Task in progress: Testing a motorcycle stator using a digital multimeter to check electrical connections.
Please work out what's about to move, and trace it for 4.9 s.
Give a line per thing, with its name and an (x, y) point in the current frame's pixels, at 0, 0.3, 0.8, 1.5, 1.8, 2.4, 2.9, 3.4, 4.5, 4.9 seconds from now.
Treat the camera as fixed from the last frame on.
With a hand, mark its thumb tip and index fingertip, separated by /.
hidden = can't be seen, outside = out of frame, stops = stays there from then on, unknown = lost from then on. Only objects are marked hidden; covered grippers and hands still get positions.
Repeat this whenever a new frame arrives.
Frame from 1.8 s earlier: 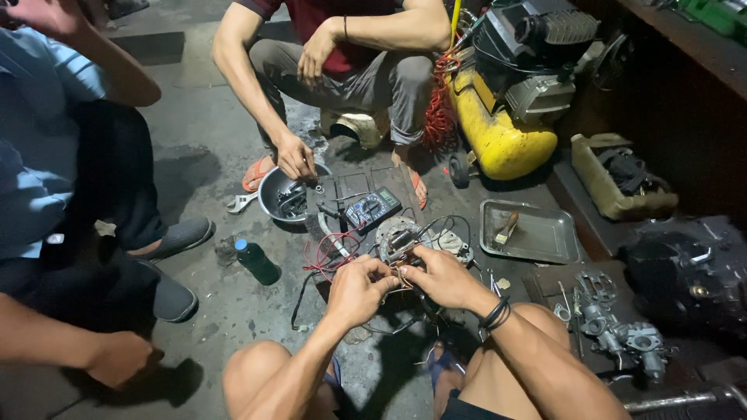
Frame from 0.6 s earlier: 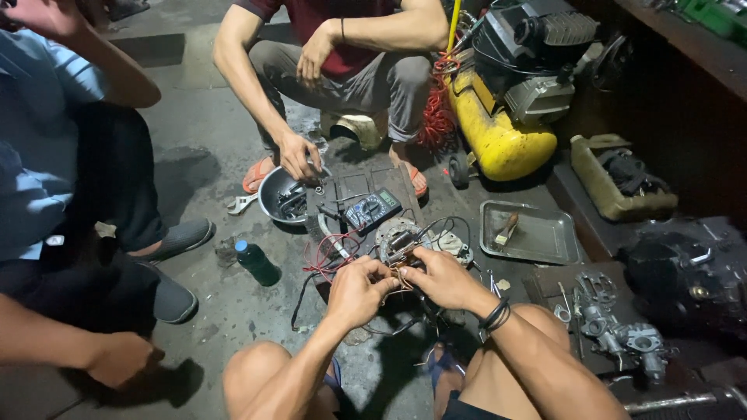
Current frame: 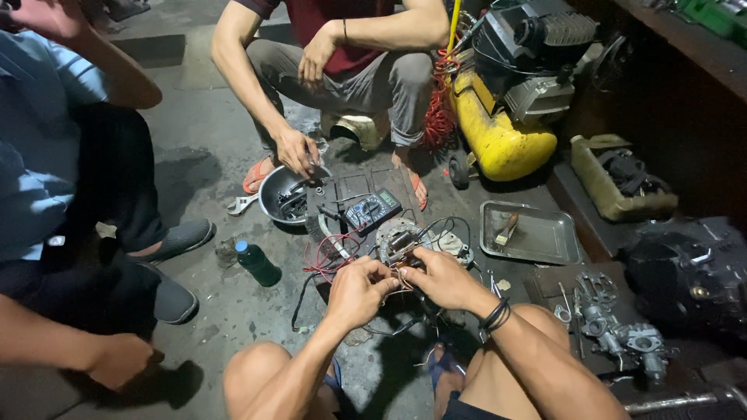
left hand: (395, 283)/(390, 282) (394, 283)/(390, 281) (395, 283)/(390, 282) (394, 283)/(389, 282) (394, 282)/(390, 280) (395, 280)/(392, 278) (396, 281)/(394, 272) (387, 265)/(390, 256) (394, 283)/(398, 263) (398, 282)/(404, 271)
right hand: (402, 273)/(416, 272) (402, 274)/(414, 273) (400, 273)/(415, 273) (398, 272)/(416, 273) (402, 273)/(416, 272) (403, 268)/(417, 268) (404, 265)/(416, 266) (413, 257)/(403, 252) (404, 270)/(401, 265) (406, 271)/(401, 264)

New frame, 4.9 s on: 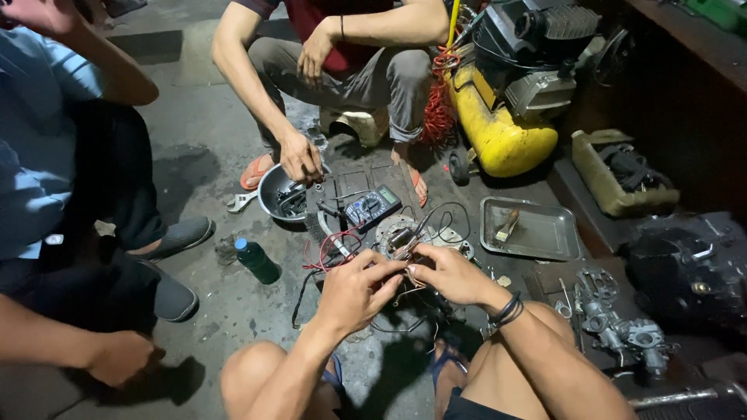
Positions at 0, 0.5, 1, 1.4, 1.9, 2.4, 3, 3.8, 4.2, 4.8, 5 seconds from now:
right hand: (407, 268)/(402, 261) (410, 274)/(402, 267) (408, 275)/(404, 269) (406, 278)/(403, 271) (408, 276)/(403, 270) (408, 276)/(403, 270) (408, 279)/(404, 273) (411, 279)/(408, 273) stops

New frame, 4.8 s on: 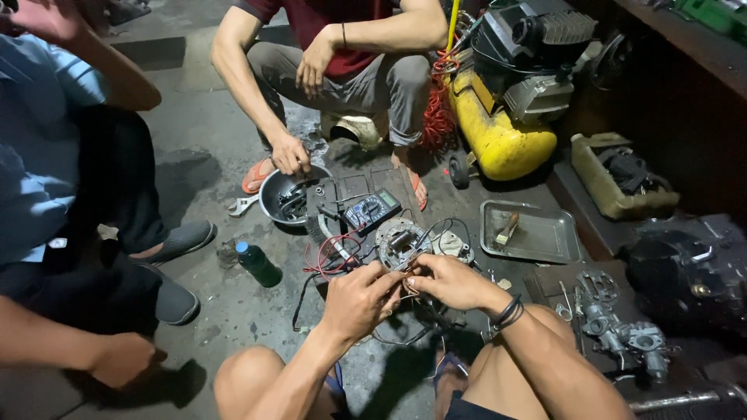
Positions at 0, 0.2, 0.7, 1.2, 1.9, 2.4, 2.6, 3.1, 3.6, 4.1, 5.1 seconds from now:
right hand: (407, 286)/(411, 281) (408, 285)/(411, 279) (407, 283)/(410, 279) (407, 284)/(413, 278) (405, 285)/(416, 281) (410, 289)/(422, 283) (409, 282)/(421, 281) (411, 277)/(406, 261) (415, 282)/(413, 271) (412, 285)/(424, 280) (408, 289)/(427, 285)

